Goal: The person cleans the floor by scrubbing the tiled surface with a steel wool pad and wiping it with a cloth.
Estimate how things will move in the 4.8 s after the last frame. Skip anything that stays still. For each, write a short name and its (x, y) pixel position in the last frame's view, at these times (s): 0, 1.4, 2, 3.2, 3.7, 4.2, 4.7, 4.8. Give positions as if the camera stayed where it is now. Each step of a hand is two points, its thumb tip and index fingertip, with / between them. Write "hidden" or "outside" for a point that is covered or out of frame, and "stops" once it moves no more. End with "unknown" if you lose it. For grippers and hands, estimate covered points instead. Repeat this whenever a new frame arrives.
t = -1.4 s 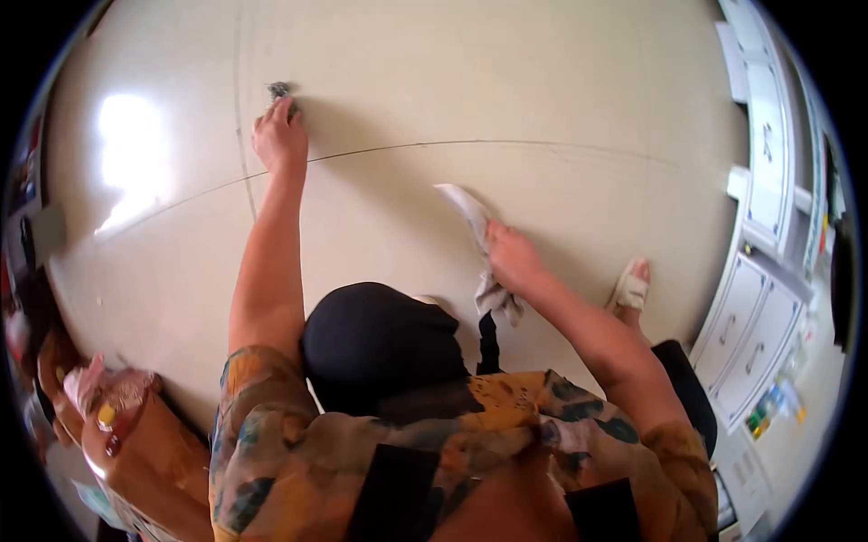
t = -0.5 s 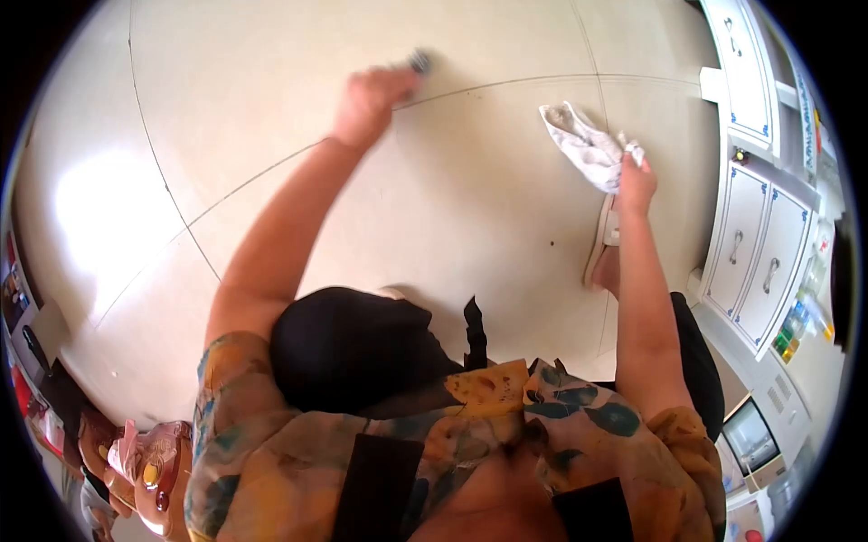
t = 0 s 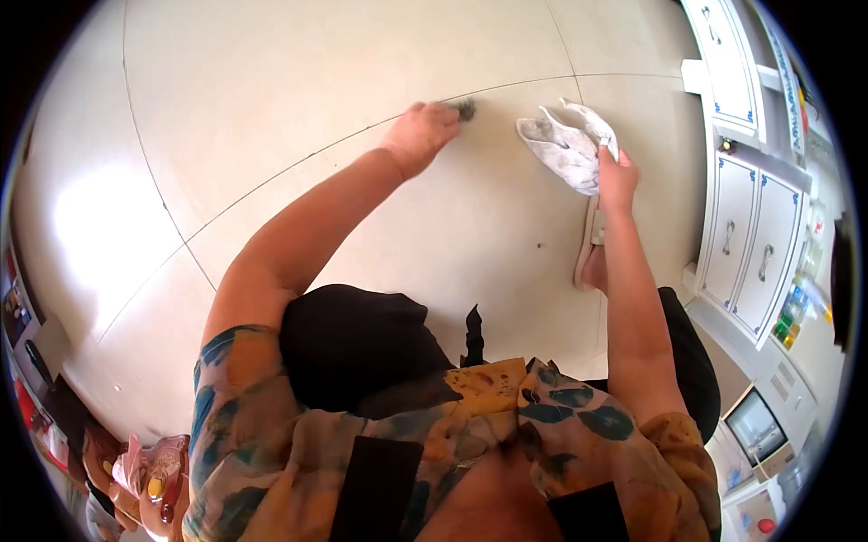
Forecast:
steel wool pad: (464, 110) (470, 98) (185, 242) (167, 241) (169, 235) (176, 237) (166, 231) (176, 233)
white cleaning cloth: (570, 146) (587, 120) (356, 220) (286, 202) (316, 225) (639, 161) (620, 372) (588, 376)
left hand: (433, 134)/(455, 126) (436, 120)/(459, 117) (188, 246)/(179, 238) (188, 243)/(172, 238) (188, 239)/(177, 235) (190, 235)/(179, 236) (161, 222)/(152, 223) (170, 225)/(161, 222)
right hand: (600, 146)/(596, 146) (625, 109)/(626, 103) (348, 230)/(343, 228) (291, 166)/(285, 172) (325, 219)/(325, 229) (662, 188)/(655, 145) (617, 377)/(623, 375) (593, 375)/(595, 374)

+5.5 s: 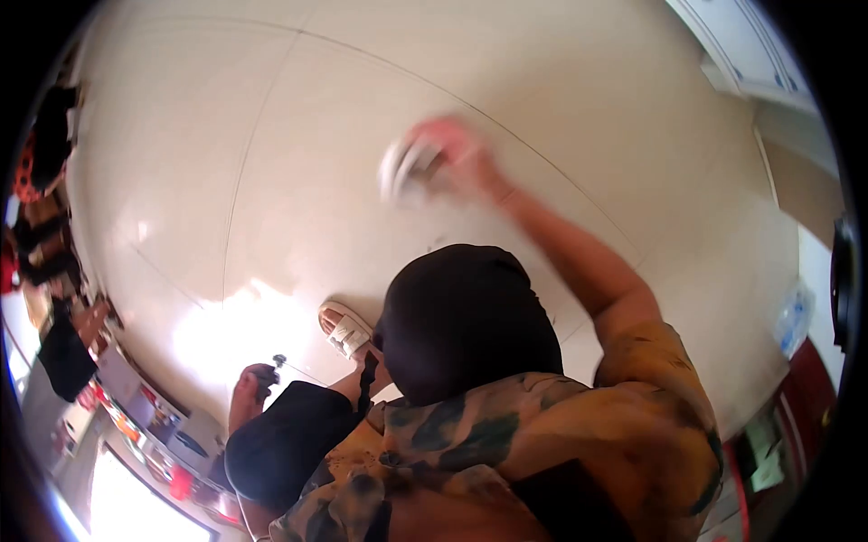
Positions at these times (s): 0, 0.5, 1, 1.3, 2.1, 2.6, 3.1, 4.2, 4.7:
steel wool pad: (270, 371) (285, 418) (277, 408) (276, 406) (240, 335) (236, 325) (238, 326) hidden (284, 288)
white cleaning cloth: (411, 168) (320, 73) (574, 30) (400, 177) (558, 303) (499, 104) (683, 219) (723, 245) (680, 355)
left hand: (251, 371)/(263, 367) (264, 426)/(277, 421) (272, 424)/(283, 421) (271, 425)/(282, 422) (225, 332)/(235, 328) (226, 323)/(232, 317) (228, 320)/(234, 313) (262, 300)/(268, 293) (286, 289)/(291, 281)
right hand: (432, 161)/(425, 141) (347, 108)/(348, 107) (579, 70)/(585, 45) (433, 208)/(421, 195) (586, 318)/(575, 318) (482, 164)/(477, 139) (692, 219)/(699, 221) (735, 246)/(741, 242) (690, 359)/(702, 361)

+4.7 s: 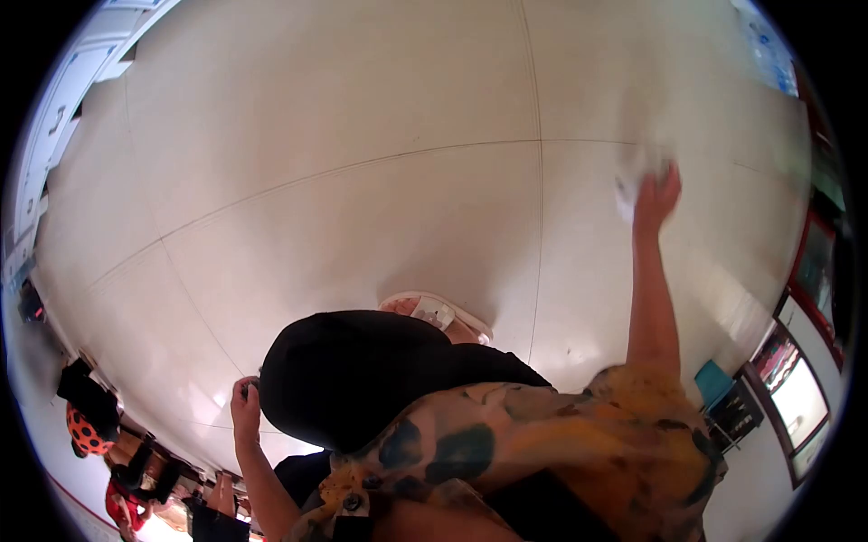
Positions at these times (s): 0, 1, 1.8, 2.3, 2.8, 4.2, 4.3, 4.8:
steel wool pad: (252, 383) (251, 394) (352, 481) (329, 474) (283, 443) (283, 441) (283, 441) (287, 432)
white cleaning cloth: (632, 187) (450, 92) (217, 175) (279, 414) (221, 319) (393, 400) (370, 392) (378, 343)
left hand: (252, 384)/(254, 377) (249, 397)/(249, 390) (346, 484)/(348, 479) (326, 480)/(326, 475) (289, 441)/(284, 444) (289, 438)/(284, 440) (289, 438)/(283, 440) (287, 432)/(285, 431)
right hand: (646, 181)/(663, 171) (452, 82)/(451, 57) (204, 176)/(197, 163) (287, 409)/(289, 405) (216, 325)/(203, 311) (400, 400)/(392, 399) (383, 399)/(369, 394) (386, 355)/(368, 349)

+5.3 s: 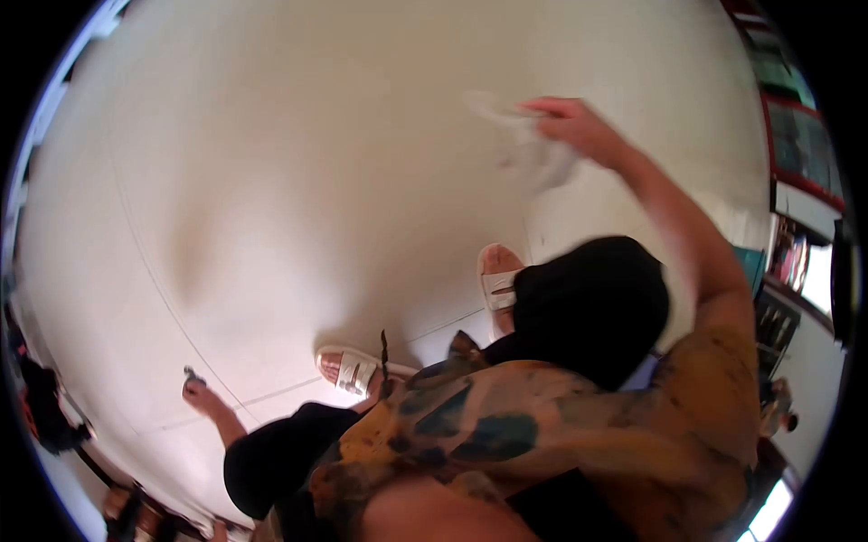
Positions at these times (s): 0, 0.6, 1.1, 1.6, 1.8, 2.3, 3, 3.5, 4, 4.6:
steel wool pad: (191, 377) (233, 403) (237, 355) (258, 368) (268, 368) (297, 386) (326, 321) (291, 195) (329, 97) (366, 77)
white cleaning cloth: (534, 146) (595, 183) (537, 226) (652, 148) (452, 129) (678, 178) (652, 231) (654, 138) (393, 3) (290, 43)
left hand: (187, 381)/(189, 380) (223, 411)/(225, 412) (287, 383)/(289, 387) (288, 366)/(291, 371) (290, 372)/(294, 377) (295, 378)/(301, 385) (305, 312)/(319, 316) (286, 188)/(287, 190) (331, 102)/(325, 91) (376, 83)/(362, 64)
right hand: (537, 132)/(515, 118) (596, 199)/(602, 185) (537, 247)/(529, 235) (634, 179)/(639, 171) (456, 158)/(445, 148) (679, 169)/(684, 168) (668, 216)/(668, 217) (685, 132)/(677, 125) outside (294, 55)/(274, 29)

